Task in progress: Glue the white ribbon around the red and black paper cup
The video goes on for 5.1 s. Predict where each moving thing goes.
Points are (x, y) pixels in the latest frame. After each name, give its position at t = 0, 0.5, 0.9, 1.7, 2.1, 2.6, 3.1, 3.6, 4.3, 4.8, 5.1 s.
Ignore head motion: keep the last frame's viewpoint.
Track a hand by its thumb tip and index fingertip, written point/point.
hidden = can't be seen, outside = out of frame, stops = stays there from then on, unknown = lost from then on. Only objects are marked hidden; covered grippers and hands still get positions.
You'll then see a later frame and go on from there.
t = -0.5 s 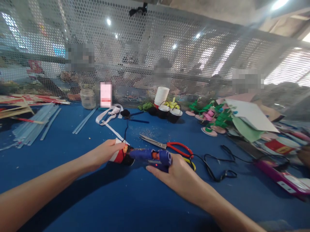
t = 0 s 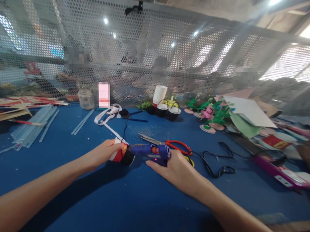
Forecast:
blue hot glue gun: (154, 153) (155, 148) (155, 147) (153, 157) (153, 158) (153, 156) (156, 146) (156, 145) (157, 144) (157, 152) (161, 136)
right hand: (150, 161)/(149, 159) (151, 156)/(152, 158) (153, 156)/(151, 157) (150, 164)/(153, 165) (150, 166)/(154, 167) (151, 164)/(153, 165) (152, 154)/(154, 156) (152, 154)/(161, 163) (153, 154)/(162, 165) (152, 161)/(159, 164) (158, 146)/(161, 146)

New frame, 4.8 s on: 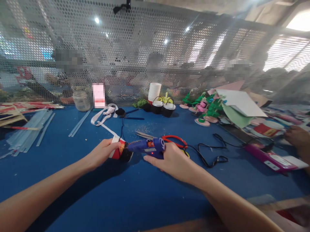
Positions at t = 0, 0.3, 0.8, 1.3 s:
blue hot glue gun: (150, 147) (154, 132) (152, 120) (150, 119)
right hand: (146, 156)/(153, 159) (151, 142)/(154, 142) (152, 126)/(155, 123) (151, 121)/(155, 128)

